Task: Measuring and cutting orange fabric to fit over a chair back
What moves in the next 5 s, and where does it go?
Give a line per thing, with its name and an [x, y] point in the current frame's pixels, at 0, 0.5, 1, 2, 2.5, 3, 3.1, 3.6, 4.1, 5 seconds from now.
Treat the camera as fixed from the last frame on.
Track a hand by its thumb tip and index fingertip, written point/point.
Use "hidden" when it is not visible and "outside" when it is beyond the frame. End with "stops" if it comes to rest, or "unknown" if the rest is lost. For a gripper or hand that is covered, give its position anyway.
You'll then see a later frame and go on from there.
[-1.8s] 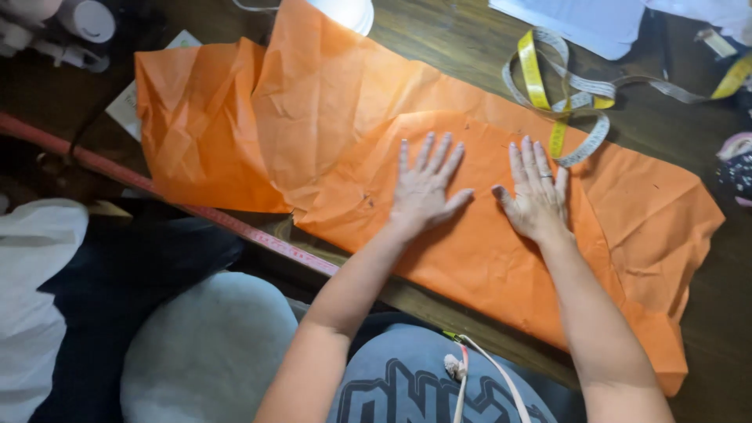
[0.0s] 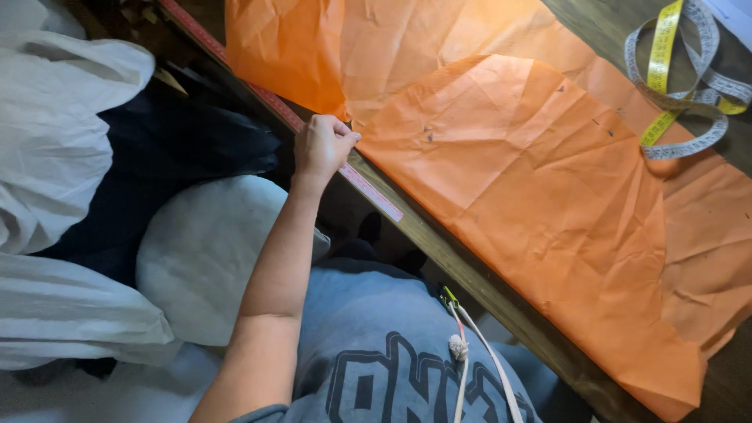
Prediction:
orange fabric: [499, 159] [498, 159] [475, 148] [457, 118] [448, 117] [446, 108] [445, 107] [445, 103] [450, 107] [461, 115]
metal scissors: hidden hidden hidden [334, 185] [330, 186] [331, 175] [335, 169] [336, 157] [335, 142] [340, 136]
left hand: [356, 134]/[351, 133] [348, 135]/[345, 123] [336, 132]/[341, 127] [331, 122]/[330, 118] [331, 125]/[325, 125] [325, 114]/[320, 120] [322, 115]/[318, 119] [320, 117]/[317, 117] [318, 120]/[317, 118] [334, 101]/[415, 72]

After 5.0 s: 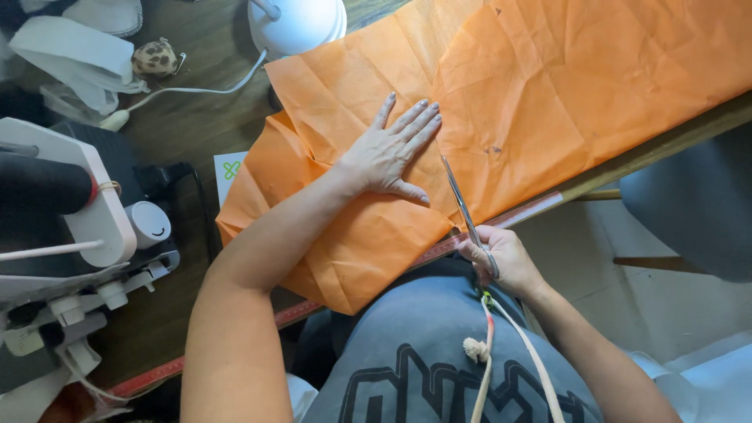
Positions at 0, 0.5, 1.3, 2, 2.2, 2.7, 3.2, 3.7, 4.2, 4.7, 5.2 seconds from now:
orange fabric: [523, 88] [515, 87] [519, 84] [522, 78] [522, 80] [525, 78] [532, 82] [524, 78] [556, 64] [569, 54] [586, 52]
metal scissors: [465, 214] [457, 203] [448, 176] [441, 153] [439, 154] [431, 135] [447, 184] [657, 214] outside outside outside
left hand: [430, 205]/[440, 118] [429, 208]/[434, 115] [428, 210]/[418, 106] [421, 205]/[417, 107] [417, 200]/[417, 106] [404, 175]/[414, 99] [406, 152]/[413, 94] [559, 136]/[539, 64] [605, 109]/[607, 40] outside outside
right hand: [454, 244]/[467, 259] [446, 232]/[454, 243] [435, 196]/[445, 210] [421, 169]/[432, 191] [417, 171]/[427, 191] [404, 149]/[415, 174] [436, 216]/[448, 229] [628, 246]/[633, 246] outside outside outside

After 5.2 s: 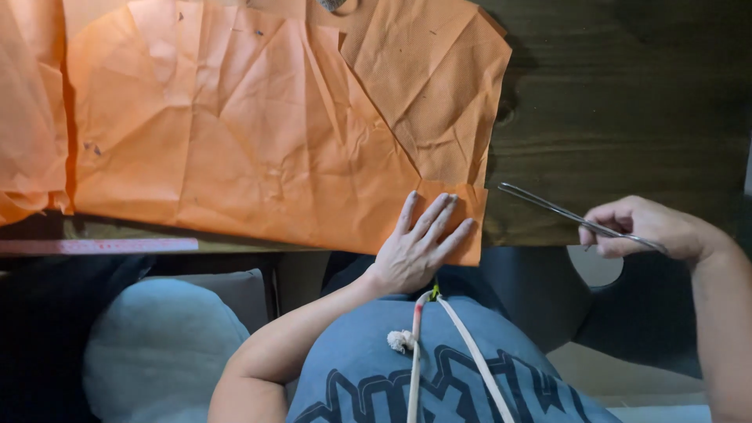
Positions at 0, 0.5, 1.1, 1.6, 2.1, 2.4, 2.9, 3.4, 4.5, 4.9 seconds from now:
orange fabric: [188, 112] [196, 155] [226, 172] [222, 172] [211, 174] [206, 176] [203, 162] [195, 160] [210, 128] [209, 127]
metal scissors: [578, 219] [534, 206] [534, 189] [515, 186] [498, 194] [495, 193] [470, 214] [437, 178] stops
left hand: [440, 243]/[473, 219] [447, 246]/[479, 229] [437, 238]/[480, 233] [444, 241]/[484, 238] [444, 244]/[483, 240] [439, 248]/[478, 243] [442, 299]/[473, 264] [433, 311]/[464, 259] [388, 152]/[380, 122] [386, 130]/[370, 90]
right hand: [583, 247]/[577, 245] [548, 237]/[545, 232] [561, 226]/[567, 215] [541, 222]/[549, 209] [515, 226]/[526, 214] [515, 228]/[528, 214] [484, 259]/[491, 253] [453, 249]/[459, 258] [443, 240]/[444, 244] [456, 238]/[451, 239]

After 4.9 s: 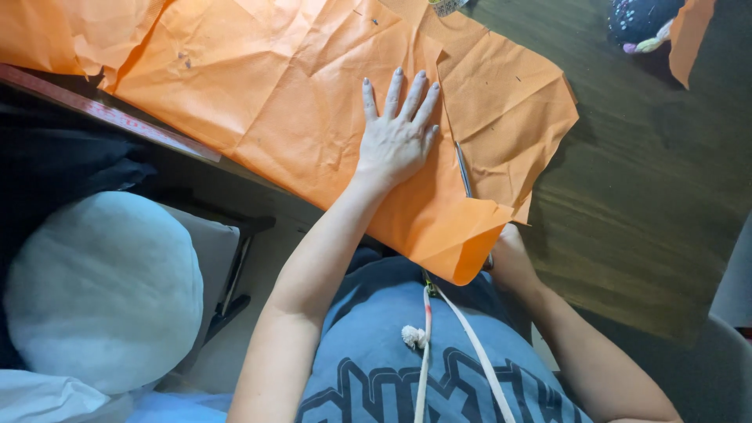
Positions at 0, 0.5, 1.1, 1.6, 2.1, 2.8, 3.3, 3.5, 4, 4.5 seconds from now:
orange fabric: [276, 73] [278, 66] [278, 63] [274, 60] [273, 62] [278, 55] [273, 48] [271, 49] [274, 56] [267, 61]
metal scissors: [466, 186] [467, 178] [465, 159] [458, 140] [450, 121] [426, 117] [420, 110] [420, 112] [429, 103] [496, 84]
left hand: [438, 126]/[435, 85] [435, 126]/[432, 82] [435, 117]/[435, 79] [426, 93]/[430, 47] [425, 93]/[429, 45] [415, 65]/[429, 47] [412, 65]/[428, 42] [410, 66]/[428, 43] [414, 69]/[429, 42] [426, 94]/[415, 34]
right hand: [473, 245]/[469, 243] [457, 222]/[463, 225] [446, 178]/[463, 198] [435, 169]/[457, 183] [416, 146]/[434, 159] [399, 124]/[415, 141] [393, 113]/[397, 137] [395, 116]/[398, 139] [406, 107]/[410, 132] [499, 115]/[497, 119]

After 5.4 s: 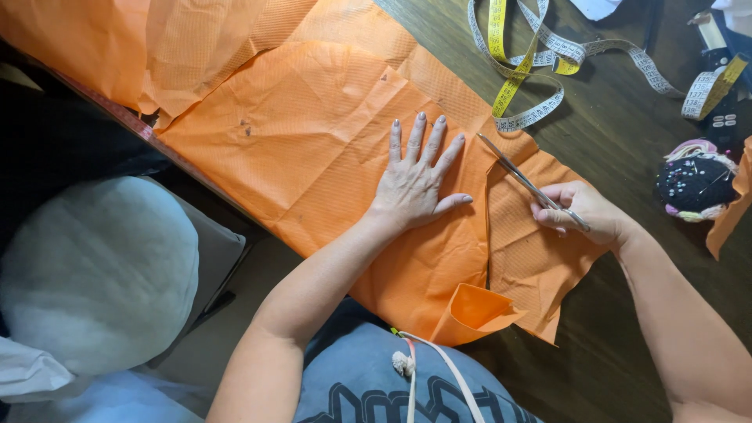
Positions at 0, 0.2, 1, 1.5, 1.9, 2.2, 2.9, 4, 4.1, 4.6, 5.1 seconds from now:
orange fabric: [329, 143] [328, 140] [325, 150] [322, 151] [321, 153] [321, 151] [318, 149] [325, 161] [333, 165] [345, 170] [345, 167]
metal scissors: [531, 186] [523, 180] [562, 207] [536, 217] [518, 210] [514, 209] [500, 188] [479, 164] [476, 158] [486, 177] [479, 172]
yellow and white measuring tape: [524, 63] [524, 63] [538, 59] [535, 53] stops
left hand: [473, 201]/[465, 138] [472, 202]/[459, 135] [458, 227]/[464, 173] [457, 227]/[466, 173] [458, 229]/[459, 165] [458, 229]/[458, 166] [459, 231]/[442, 149] [431, 171]/[406, 117] [438, 179]/[414, 123] [447, 193]/[422, 132] [415, 144]/[400, 96]
right hand: [531, 219]/[545, 224] [526, 214]/[539, 219] [566, 238]/[574, 236] [542, 253]/[544, 250] [515, 246]/[531, 244] [514, 246]/[528, 244] [497, 223]/[501, 219] [479, 200]/[487, 196] [480, 197]/[487, 192] [485, 211]/[496, 210] [474, 201]/[491, 205]

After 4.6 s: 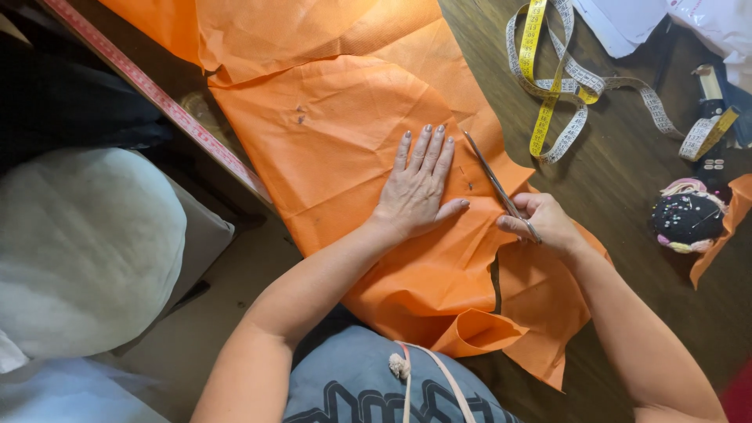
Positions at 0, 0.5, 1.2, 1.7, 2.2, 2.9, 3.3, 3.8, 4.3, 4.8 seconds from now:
orange fabric: [370, 167] [370, 164] [373, 172] [375, 183] [373, 187] stops
metal scissors: [501, 190] [497, 185] [482, 157] [484, 157] [483, 145] [466, 123] [465, 115] [463, 106] [441, 94] [446, 86]
left hand: [469, 200]/[452, 139] [443, 150]/[436, 102] [448, 165]/[433, 110] [449, 180]/[431, 117] [448, 183]/[428, 117] [433, 158]/[396, 91] [432, 158]/[389, 90] stops
right hand: [497, 223]/[507, 223] [490, 212]/[505, 217] [477, 190]/[490, 193] [480, 192]/[489, 193] [486, 182]/[493, 176] [472, 161]/[479, 154] [475, 155]/[481, 144] [462, 150]/[473, 130] [448, 135]/[470, 100] [454, 121]/[473, 88]

